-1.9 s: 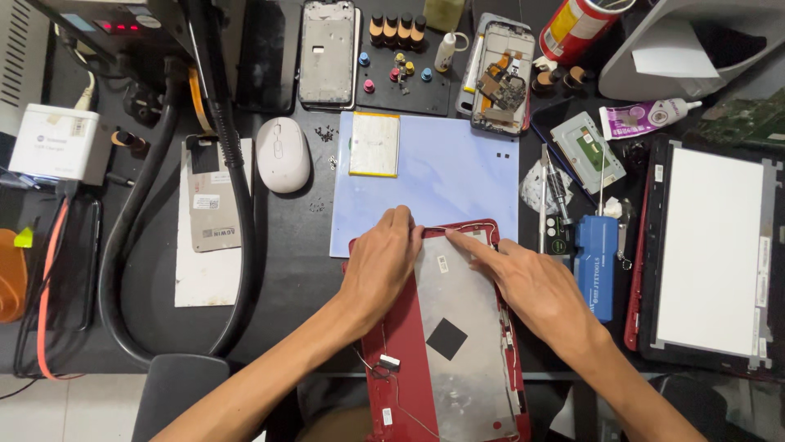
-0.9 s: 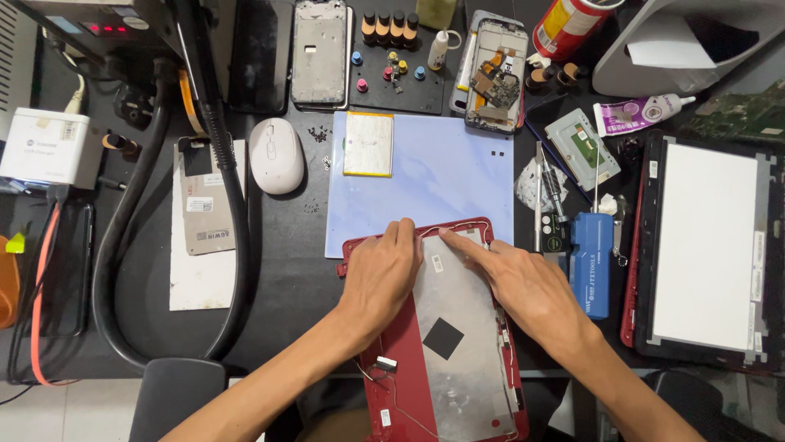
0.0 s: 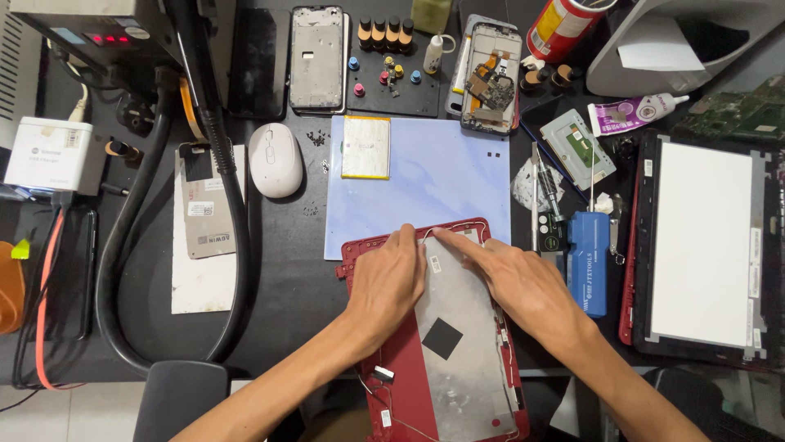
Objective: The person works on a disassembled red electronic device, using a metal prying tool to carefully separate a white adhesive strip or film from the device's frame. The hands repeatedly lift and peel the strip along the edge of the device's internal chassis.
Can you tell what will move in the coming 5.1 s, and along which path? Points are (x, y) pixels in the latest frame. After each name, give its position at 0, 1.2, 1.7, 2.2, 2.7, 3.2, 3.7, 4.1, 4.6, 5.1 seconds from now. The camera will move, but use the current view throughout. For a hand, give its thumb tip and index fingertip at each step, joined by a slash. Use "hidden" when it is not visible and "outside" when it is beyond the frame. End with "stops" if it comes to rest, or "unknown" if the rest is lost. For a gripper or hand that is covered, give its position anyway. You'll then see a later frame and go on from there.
right hand: (471, 264)/(442, 225) (482, 269)/(428, 229) (481, 266)/(436, 228) (496, 267)/(439, 229) (492, 267)/(437, 230) (479, 269)/(436, 225) (477, 275)/(434, 232) (422, 276)/(429, 236) stops

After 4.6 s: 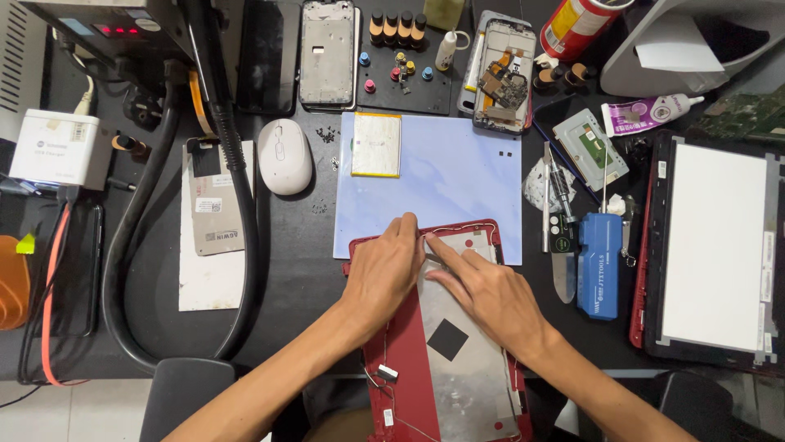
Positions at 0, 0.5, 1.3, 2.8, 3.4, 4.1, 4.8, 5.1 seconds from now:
metal prying tool: (434, 259) (436, 259) (442, 266) hidden hidden (421, 254) (418, 255) hidden
left hand: (421, 239)/(408, 239) (421, 237)/(408, 238) (419, 237)/(409, 237) (403, 239)/(393, 237) (399, 233)/(390, 230) (398, 230)/(387, 230) (377, 241)/(373, 237) (379, 246)/(374, 243)
right hand: (434, 277)/(433, 236) (433, 279)/(433, 236) (441, 280)/(446, 237) (438, 280)/(434, 233) (438, 280)/(436, 234) (421, 274)/(418, 235) (418, 270)/(404, 231) (417, 270)/(399, 231)

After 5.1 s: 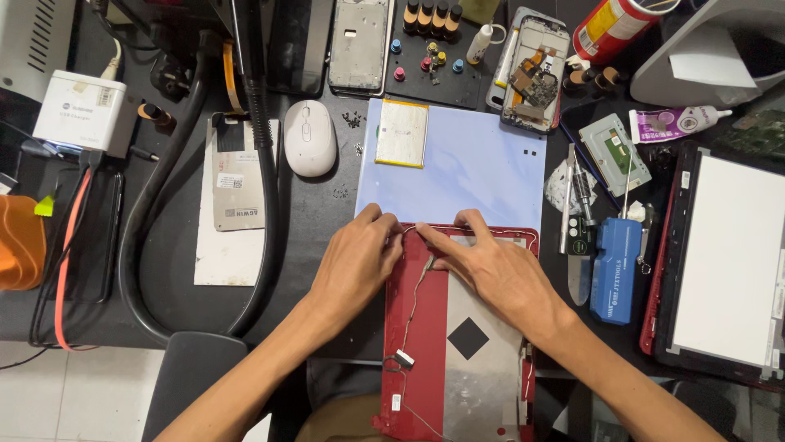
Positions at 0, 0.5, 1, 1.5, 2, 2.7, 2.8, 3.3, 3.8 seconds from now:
red laptop lid with silver foil lining: (459, 334) (459, 335) (460, 335) (460, 335) (460, 334) (427, 325) (421, 322) (404, 298) (408, 298)
metal prying tool: hidden hidden hidden hidden hidden (462, 234) (469, 235) (512, 270) (514, 267)
left hand: (398, 237)/(393, 234) (402, 235)/(393, 231) (403, 221)/(396, 218) (398, 221)/(388, 221) (400, 236)/(392, 229) (424, 228)/(433, 211) (436, 224)/(443, 208) (489, 235)/(494, 218) (491, 230)/(489, 220)
right hand: (435, 264)/(420, 224) (439, 264)/(419, 226) (441, 264)/(422, 225) (460, 266)/(425, 224) (441, 264)/(411, 222) (454, 252)/(455, 206) (461, 252)/(464, 207) (491, 284)/(513, 237) (491, 284)/(515, 230)

